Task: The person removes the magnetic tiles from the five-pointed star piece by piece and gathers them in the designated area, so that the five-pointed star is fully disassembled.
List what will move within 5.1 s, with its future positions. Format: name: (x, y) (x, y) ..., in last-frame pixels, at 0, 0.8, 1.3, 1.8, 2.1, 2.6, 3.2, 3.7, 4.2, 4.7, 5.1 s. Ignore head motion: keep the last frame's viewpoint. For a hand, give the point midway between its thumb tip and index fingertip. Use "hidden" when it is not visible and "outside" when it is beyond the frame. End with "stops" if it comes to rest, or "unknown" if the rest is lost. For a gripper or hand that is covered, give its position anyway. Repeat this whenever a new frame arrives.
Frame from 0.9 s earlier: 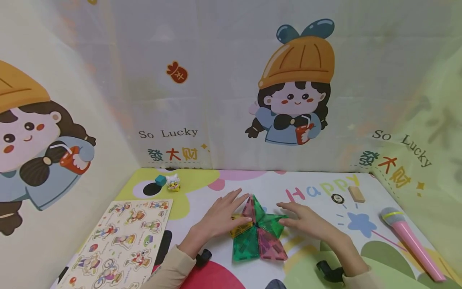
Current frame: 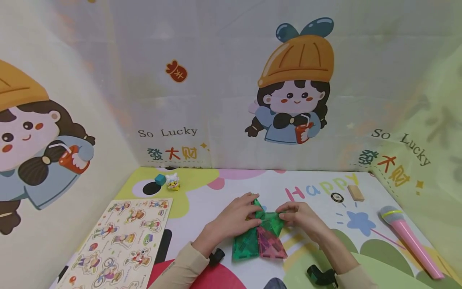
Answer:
green right-triangle magnetic tile: (273, 223) (276, 220) (276, 219) (275, 218) (280, 217) (298, 205) (294, 204) (286, 200) stops
left hand: (262, 218) (274, 216) stops
right hand: (278, 216) (280, 213) (281, 212) (283, 212) (289, 209) (312, 198) (312, 201) (285, 208) (278, 213) (279, 212) (283, 210)

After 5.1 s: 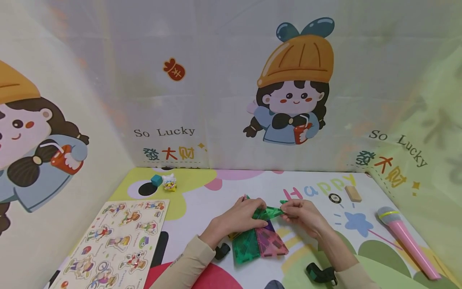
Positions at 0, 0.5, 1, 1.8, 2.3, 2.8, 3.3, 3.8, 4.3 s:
green right-triangle magnetic tile: (271, 213) (274, 210) (287, 190) (289, 187) stops
purple triangular magnetic tile: hidden (268, 224) (268, 224) (268, 224) (268, 224) (269, 223) (268, 221) (271, 220) (285, 206)
left hand: (267, 218) (267, 217) (267, 222) (267, 222) (267, 222) (267, 222) (264, 222) (265, 226) (264, 230)
right hand: (282, 211) (286, 208) (300, 191) (302, 187) (303, 187) (271, 218) (272, 223) (275, 219) (293, 206)

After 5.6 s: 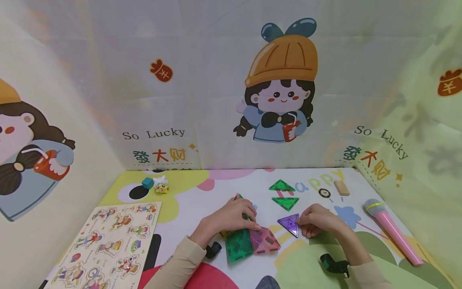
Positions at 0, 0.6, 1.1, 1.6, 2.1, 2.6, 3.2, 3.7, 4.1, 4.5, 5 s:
pink right-triangle magnetic tile: (268, 236) (267, 236) (264, 234) (263, 232) (261, 231) (261, 229) (264, 229) (292, 206) (320, 210) stops
left hand: (258, 230) (257, 230) (251, 231) (250, 231) (250, 232) (251, 231) (249, 236) stops
right hand: (300, 229) (273, 231) (262, 235) (262, 232) (263, 231) (264, 230) (264, 229) (294, 205) (323, 207) (321, 203) (265, 238)

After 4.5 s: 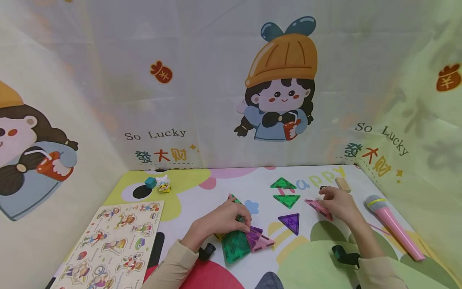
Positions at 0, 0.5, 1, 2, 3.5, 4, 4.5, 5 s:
pink right-triangle magnetic tile: (260, 242) (259, 242) (259, 241) (273, 223) hidden (312, 222) stops
purple triangular magnetic tile: (253, 235) (253, 235) (253, 235) (253, 235) (253, 235) (253, 238) (257, 236) (275, 237)
left hand: (249, 234) (249, 233) (249, 233) (248, 234) (251, 230) (251, 232) (249, 237) (246, 218)
right hand: (321, 200) (266, 235) (262, 246) (281, 227) (285, 226) (260, 237) (266, 235) (283, 234)

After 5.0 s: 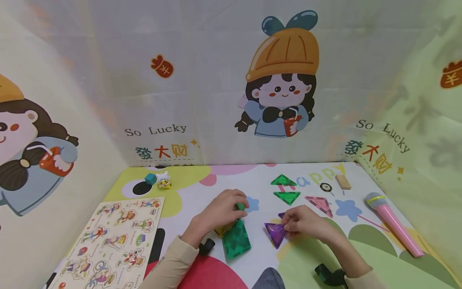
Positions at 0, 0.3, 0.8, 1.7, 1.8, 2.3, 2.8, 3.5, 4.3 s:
green right-triangle magnetic tile: (240, 206) (240, 206) (239, 204) (243, 207) (243, 207) (247, 201) (250, 189) (247, 197) (245, 196)
pink right-triangle magnetic tile: hidden hidden (229, 197) (236, 211) (236, 211) (234, 208) (234, 209) (235, 209) (240, 217)
left hand: (248, 215) (244, 202) (236, 201) (236, 207) (235, 207) (236, 207) (236, 207) (236, 207) (240, 212)
right hand: (284, 230) (281, 230) (269, 218) (243, 203) (244, 203) (252, 197) (258, 191) (252, 198) (241, 204)

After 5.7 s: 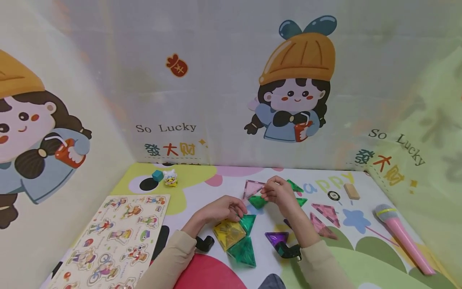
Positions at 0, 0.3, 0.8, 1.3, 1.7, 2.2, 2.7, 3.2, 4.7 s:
teal triangular magnetic tile: (248, 222) (248, 222) (248, 222) (247, 223) (247, 222) (246, 221) (263, 216) (262, 218) hidden
left hand: (242, 220) (241, 219) (241, 220) (241, 219) (242, 219) (235, 222) (235, 222) (235, 222) (233, 215)
right hand: (266, 186) (265, 179) (269, 185) (253, 210) (252, 218) (253, 215) (269, 211) (267, 215) (244, 236)

